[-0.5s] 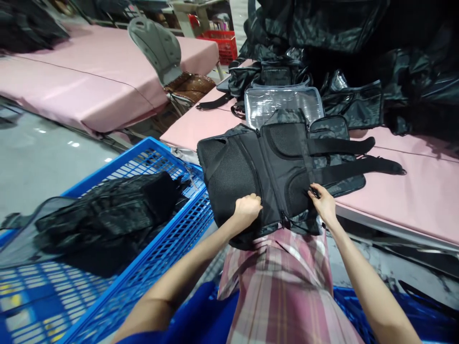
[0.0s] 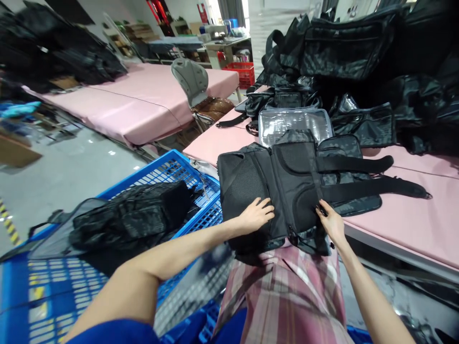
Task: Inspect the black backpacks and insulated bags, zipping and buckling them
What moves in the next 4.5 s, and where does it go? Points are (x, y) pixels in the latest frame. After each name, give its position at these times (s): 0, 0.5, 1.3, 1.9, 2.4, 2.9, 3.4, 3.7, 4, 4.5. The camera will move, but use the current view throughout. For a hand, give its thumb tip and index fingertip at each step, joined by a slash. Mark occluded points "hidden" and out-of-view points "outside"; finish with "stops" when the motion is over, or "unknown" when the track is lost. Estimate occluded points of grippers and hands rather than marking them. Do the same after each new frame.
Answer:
black backpack with mesh back panel: (276, 196) (273, 195) (385, 244) (413, 239) (395, 241) (400, 261) (385, 254) (385, 261) (385, 257) (384, 255)
small metal thread snips: (322, 210) (320, 211) outside outside outside outside outside (392, 327) hidden hidden
left hand: (269, 221)/(272, 217) (260, 205)/(259, 195) (408, 207)/(397, 214) (421, 176)/(415, 179) (398, 282)/(394, 282) outside unknown
right hand: (318, 209)/(319, 200) (315, 210)/(319, 201) outside outside outside outside outside (378, 323)/(398, 313) (371, 305)/(374, 303) (368, 301)/(371, 298)

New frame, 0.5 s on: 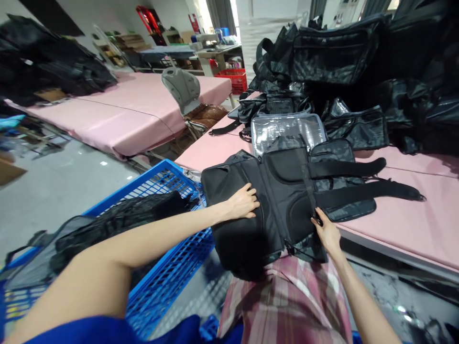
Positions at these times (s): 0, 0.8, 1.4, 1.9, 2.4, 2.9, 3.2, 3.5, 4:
black backpack with mesh back panel: (269, 205) (386, 261) (414, 251) (395, 252) (402, 274) (386, 266) (387, 276) (386, 271) (385, 268)
small metal thread snips: (318, 220) outside outside outside outside outside outside hidden hidden
left hand: (255, 217)/(254, 207) (407, 221)/(396, 228) (416, 183)/(410, 187) (401, 297)/(397, 297) outside unknown
right hand: (313, 218)/(316, 208) outside outside outside outside outside outside/(404, 334) (376, 327)/(378, 324) (372, 322)/(375, 318)

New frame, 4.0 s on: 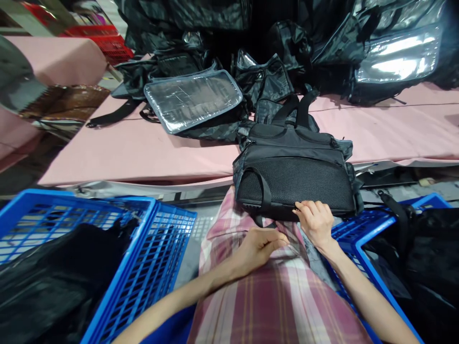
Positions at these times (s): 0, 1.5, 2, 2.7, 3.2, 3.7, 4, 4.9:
black backpack with mesh back panel: (296, 172) (290, 165) (292, 162) (296, 155) (298, 152) (302, 154) (303, 153) (307, 152)
small metal thread snips: hidden (363, 177) (358, 169) (349, 152) (354, 155) (342, 160) (351, 161) (346, 150)
left hand: (287, 241)/(290, 248) (224, 152)/(225, 158) unknown
right hand: (295, 209)/(296, 205) (354, 174)/(356, 177) unknown

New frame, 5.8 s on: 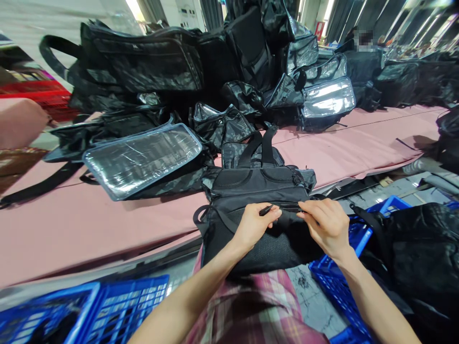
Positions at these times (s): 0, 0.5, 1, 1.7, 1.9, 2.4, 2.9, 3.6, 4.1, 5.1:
small metal thread snips: (293, 208) (292, 210) (293, 209) (292, 212) (294, 212) (290, 213) (285, 209) (288, 208) (280, 210) (299, 208)
left hand: (284, 210)/(279, 219) (286, 214)/(281, 220) (287, 212)/(280, 222) (286, 215)/(280, 224) (285, 216)/(280, 224) (285, 225)/(287, 216) (270, 205)/(267, 211) (274, 206)/(273, 212) (279, 211)/(281, 211) (275, 216)/(273, 218)
right hand: (300, 212)/(299, 207) (298, 215)/(297, 210) (300, 213)/(300, 208) (299, 218)/(297, 212) (301, 218)/(298, 214) (281, 215)/(279, 217) (289, 213)/(289, 206) (291, 214)/(290, 211) (288, 215)/(285, 212) (288, 212)/(290, 199)

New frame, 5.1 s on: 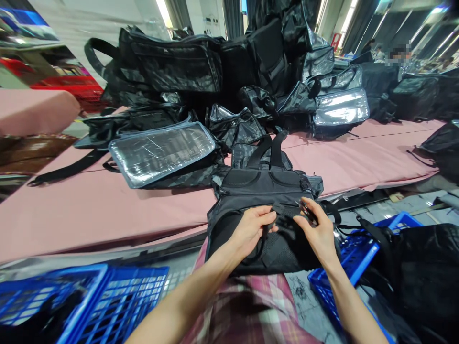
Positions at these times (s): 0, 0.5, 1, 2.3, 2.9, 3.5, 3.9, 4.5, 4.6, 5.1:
black backpack with mesh back panel: (265, 222) (265, 220) (266, 221) (280, 224) (276, 223) (281, 217) (279, 218) (278, 219) (278, 219) (283, 220)
small metal thread snips: (307, 212) (298, 217) (298, 220) (361, 240) (359, 237) (346, 228) (351, 235) (351, 233) (348, 233) (357, 234)
left hand: (284, 217)/(281, 218) (286, 217)/(285, 215) (288, 221)/(289, 216) (290, 194)/(290, 194) (339, 212)/(336, 212) (335, 218)/(331, 217) (334, 220)/(331, 217) (334, 221)/(330, 218) (334, 221)/(330, 218) (335, 205)/(333, 207)
right hand: (296, 215)/(299, 203) (296, 219)/(296, 214) (296, 221)/(294, 217) (356, 233)/(349, 237) (354, 231)/(347, 236) (343, 225)/(338, 227) (348, 236)/(347, 233) (347, 232)/(345, 232) (346, 233)/(344, 232) (352, 227)/(348, 235)

